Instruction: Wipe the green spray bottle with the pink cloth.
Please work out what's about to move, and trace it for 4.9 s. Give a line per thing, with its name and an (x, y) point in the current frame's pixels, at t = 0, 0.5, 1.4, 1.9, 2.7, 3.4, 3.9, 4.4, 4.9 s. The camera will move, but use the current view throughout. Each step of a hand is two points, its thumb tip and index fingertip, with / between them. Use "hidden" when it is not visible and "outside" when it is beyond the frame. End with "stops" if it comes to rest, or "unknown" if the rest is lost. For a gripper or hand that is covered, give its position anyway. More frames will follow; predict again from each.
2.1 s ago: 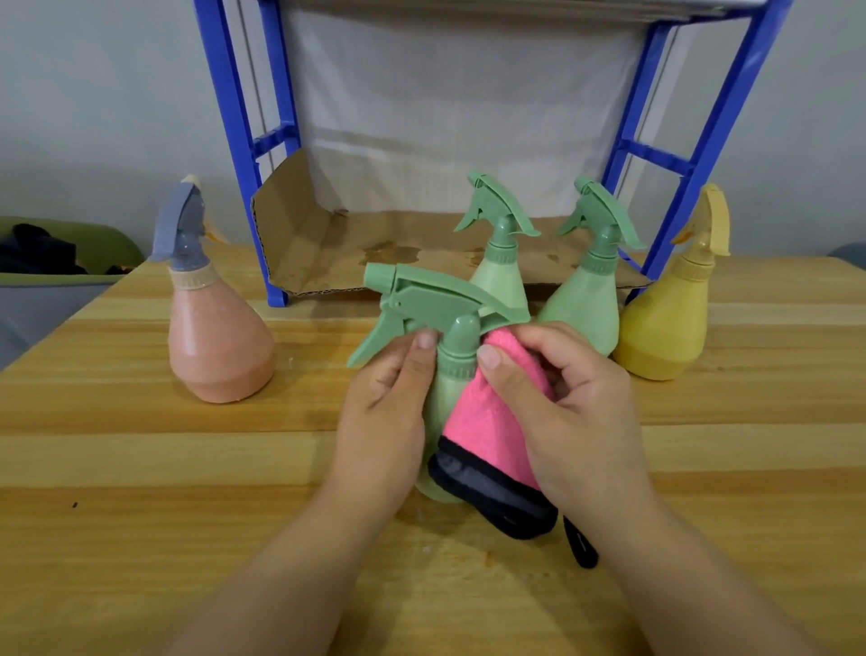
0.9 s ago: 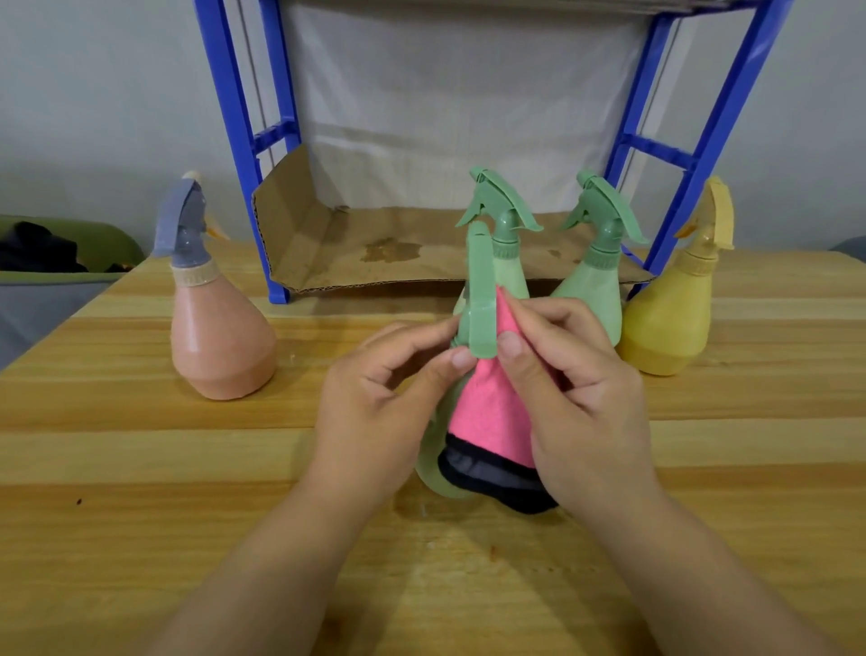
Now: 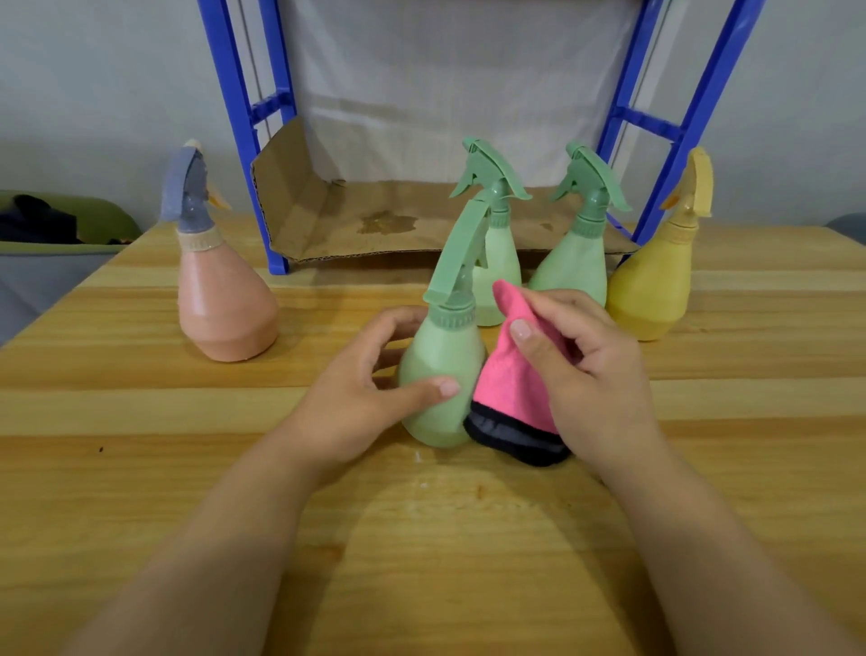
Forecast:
green spray bottle: (448, 345) (430, 326) (418, 291) (445, 292) (471, 290) (451, 267) (470, 271) (467, 269) (458, 263)
pink cloth with black trim: (514, 381) (479, 382) (466, 326) (468, 334) (495, 332) (479, 307) (494, 317) stops
left hand: (472, 391)/(450, 314) (459, 344)/(449, 305) (401, 305)/(406, 290) (435, 308)/(426, 285) (449, 335)/(433, 278) (429, 305)/(428, 286) (466, 341)/(439, 269) (468, 353)/(456, 283) (463, 327)/(440, 280)
right hand: (510, 322)/(499, 282) (470, 335)/(467, 292) (457, 273)/(434, 235) (475, 293)/(483, 238) (510, 271)/(493, 241) (486, 284)/(492, 221) (504, 268)/(482, 230) (502, 272)/(495, 228) (468, 297)/(498, 230)

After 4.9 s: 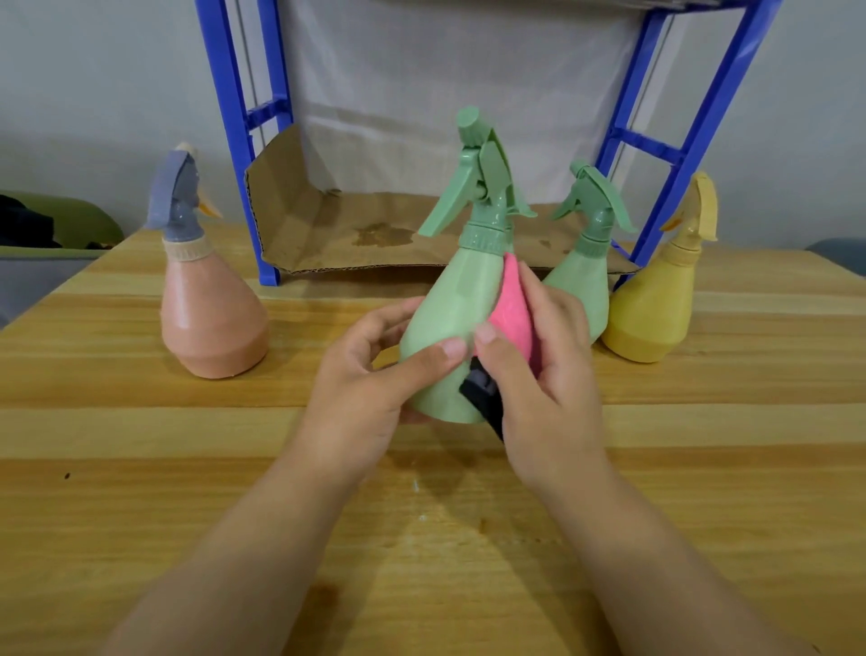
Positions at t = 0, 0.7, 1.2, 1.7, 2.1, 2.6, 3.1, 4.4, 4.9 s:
green spray bottle: (467, 284) (494, 291) (475, 286) (484, 298) (488, 311) (486, 306) (479, 312) (428, 255) (440, 255)
pink cloth with black trim: (503, 335) (550, 345) (506, 344) (509, 350) (538, 352) (535, 347) (535, 357) (493, 343) (501, 346)
left hand: (472, 352)/(445, 300) (459, 353)/(475, 306) (471, 357)/(458, 285) (453, 332)/(445, 285) (455, 344)/(463, 306) (450, 363)/(453, 316) (463, 391)/(467, 302) (416, 303)/(418, 283) (462, 341)/(450, 292)
right hand: (479, 321)/(508, 250) (537, 293)/(495, 297) (520, 304)/(516, 247) (526, 296)/(501, 260) (536, 287)/(487, 273) (540, 288)/(510, 252) (529, 294)/(488, 267) (502, 318)/(484, 264) (500, 317)/(493, 266)

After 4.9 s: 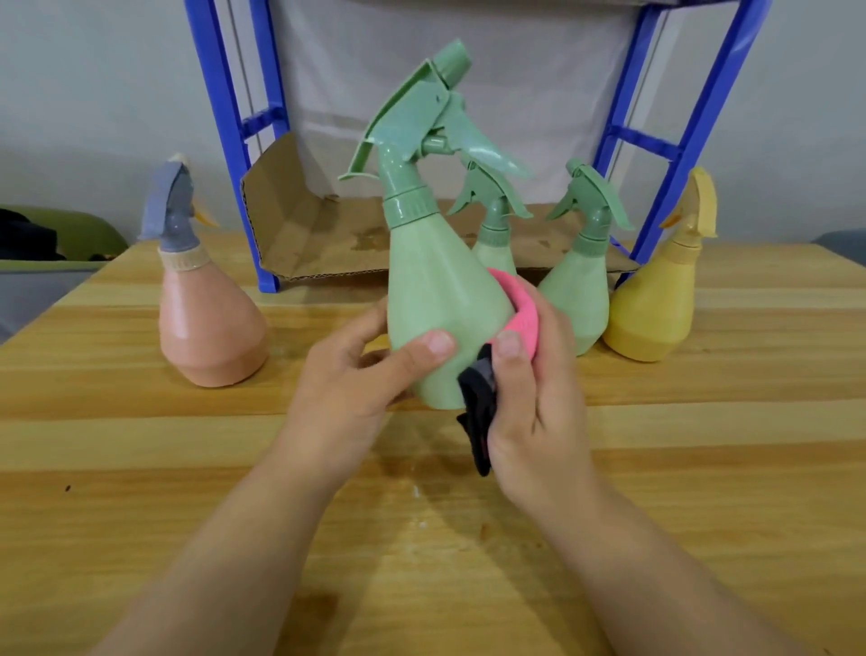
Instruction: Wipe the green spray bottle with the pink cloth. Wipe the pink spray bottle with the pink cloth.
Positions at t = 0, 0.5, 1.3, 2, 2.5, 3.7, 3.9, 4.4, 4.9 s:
green spray bottle: (433, 260) (455, 257) (462, 264) (475, 262) (451, 272) (412, 316) (407, 317) (412, 290) (413, 265)
pink cloth with black trim: (498, 349) (509, 360) (503, 391) (517, 376) (513, 366) (508, 377) (509, 377) (520, 365) (517, 362)
left hand: (456, 346)/(445, 296) (470, 348)/(459, 299) (462, 358)/(438, 300) (436, 329)/(438, 306) (459, 357)/(456, 319) (430, 364)/(386, 309) (413, 363)/(389, 313) (415, 345)/(366, 292) (404, 314)/(370, 263)
right hand: (495, 321)/(488, 269) (507, 319)/(493, 277) (507, 307)/(469, 305) (514, 306)/(484, 295) (490, 332)/(496, 280) (473, 340)/(481, 316) (474, 346)/(484, 312) (496, 374)/(493, 347) (457, 355)/(484, 348)

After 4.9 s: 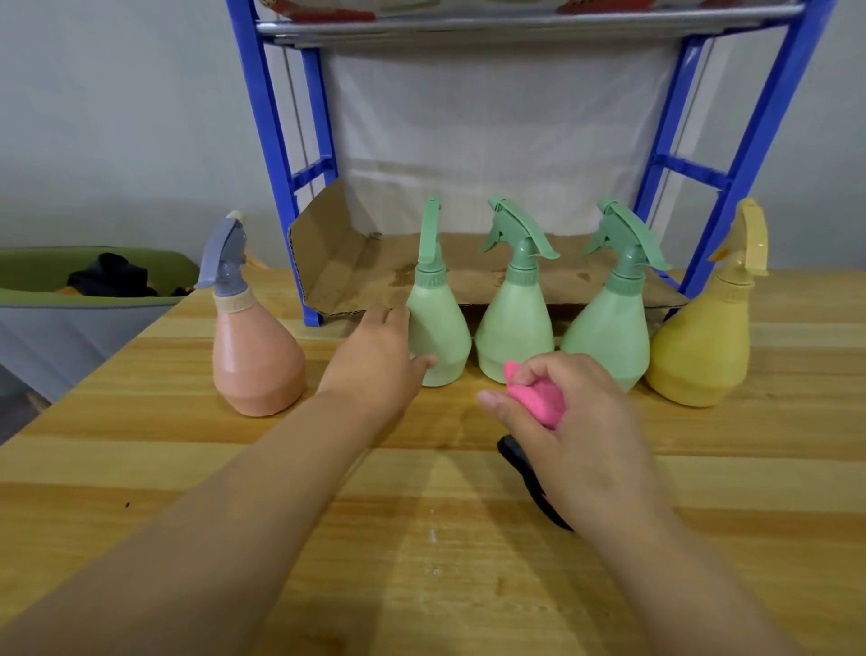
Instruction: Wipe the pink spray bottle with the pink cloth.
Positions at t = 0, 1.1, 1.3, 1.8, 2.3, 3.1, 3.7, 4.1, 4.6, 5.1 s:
green spray bottle: (434, 308) (354, 314) stops
pink spray bottle: (249, 330) (240, 338) (258, 353) (373, 431) (367, 435) (360, 439) (347, 439) (351, 435) (352, 437) (337, 431)
pink cloth with black trim: (536, 408) (439, 429) (446, 431) (520, 422) (502, 412) (417, 365) (481, 404) (423, 432) (446, 435) (473, 429)
left hand: (432, 352)/(401, 302) (255, 317)/(240, 302) (278, 336)/(262, 313) (419, 425)/(393, 359) (396, 414)/(399, 368) (404, 416)/(399, 379) (384, 409)/(396, 365) (392, 395)/(397, 383) (416, 399)/(394, 391) (374, 376)/(393, 361)
right hand: (474, 399)/(503, 392) (402, 441)/(408, 409) (409, 439)/(411, 412) (496, 392)/(510, 351) (498, 344)/(485, 323) (421, 354)/(388, 332) (461, 338)/(456, 302) (412, 378)/(404, 354) (434, 383)/(432, 361) (462, 358)/(456, 340)

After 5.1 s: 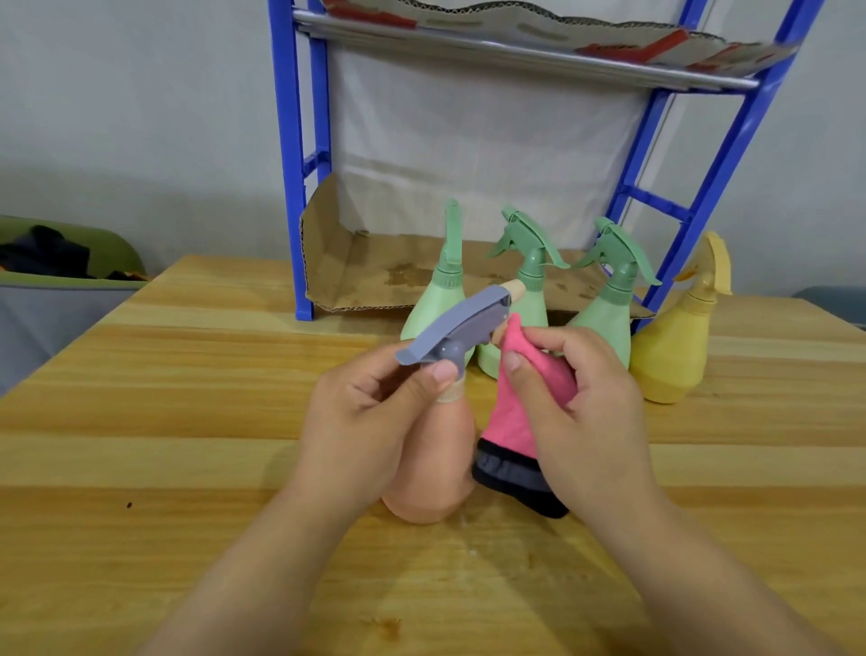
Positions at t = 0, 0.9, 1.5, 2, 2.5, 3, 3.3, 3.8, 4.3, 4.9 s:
pink spray bottle: (440, 413) (442, 415) (442, 408) (462, 410) (443, 415) (450, 409) (445, 407) (466, 415) (462, 406) (445, 386)
pink cloth with black trim: (520, 417) (557, 467) (545, 488) (546, 464) (474, 436) (449, 464) (452, 456) (527, 461) (490, 462) (481, 430)
left hand: (453, 364)/(475, 351) (447, 360)/(458, 362) (496, 388)/(457, 293) (438, 358)/(446, 329) (445, 362)/(465, 353) (433, 371)/(449, 395) (448, 373)/(450, 390) (470, 398)/(473, 379) (477, 396)/(478, 355) (482, 418)/(443, 342)
right hand: (508, 352)/(503, 335) (525, 395)/(522, 372) (517, 423)/(501, 381) (531, 400)/(531, 365) (471, 388)/(468, 376) (441, 418)/(431, 407) (443, 404)/(434, 396) (525, 391)/(532, 365) (499, 398)/(474, 369) (480, 386)/(472, 338)

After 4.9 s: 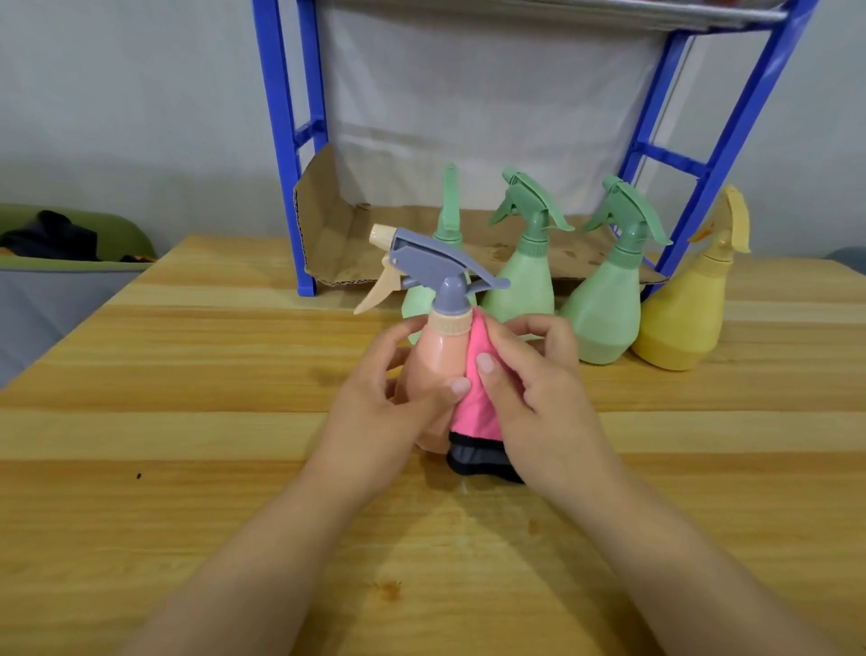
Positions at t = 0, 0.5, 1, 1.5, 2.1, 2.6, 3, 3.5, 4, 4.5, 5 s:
pink spray bottle: (441, 354) (432, 339) (407, 310) (444, 306) (463, 313) (466, 317) (461, 309) (467, 305) (470, 305) (479, 310) (491, 346)
pink cloth with black trim: (480, 399) (472, 365) (447, 342) (484, 357) (494, 357) (514, 353) (496, 347) (497, 344) (506, 343) (519, 348) (534, 336)
left hand: (478, 386)/(439, 310) (453, 364)/(453, 322) (428, 339)/(406, 314) (439, 359)/(418, 299) (438, 339)/(427, 295) (436, 341)/(442, 321) (423, 340)/(430, 311) (439, 352)/(429, 300) (440, 337)/(440, 302) (463, 377)/(455, 320) (468, 401)/(484, 333)
right hand: (479, 354)/(470, 306) (456, 348)/(468, 304) (446, 303)/(427, 259) (502, 300)/(468, 269) (511, 295)/(476, 273) (520, 292)/(486, 269) (516, 304)/(501, 249) (511, 300)/(500, 253) (524, 295)/(498, 254) (519, 286)/(481, 295) (538, 277)/(524, 272)

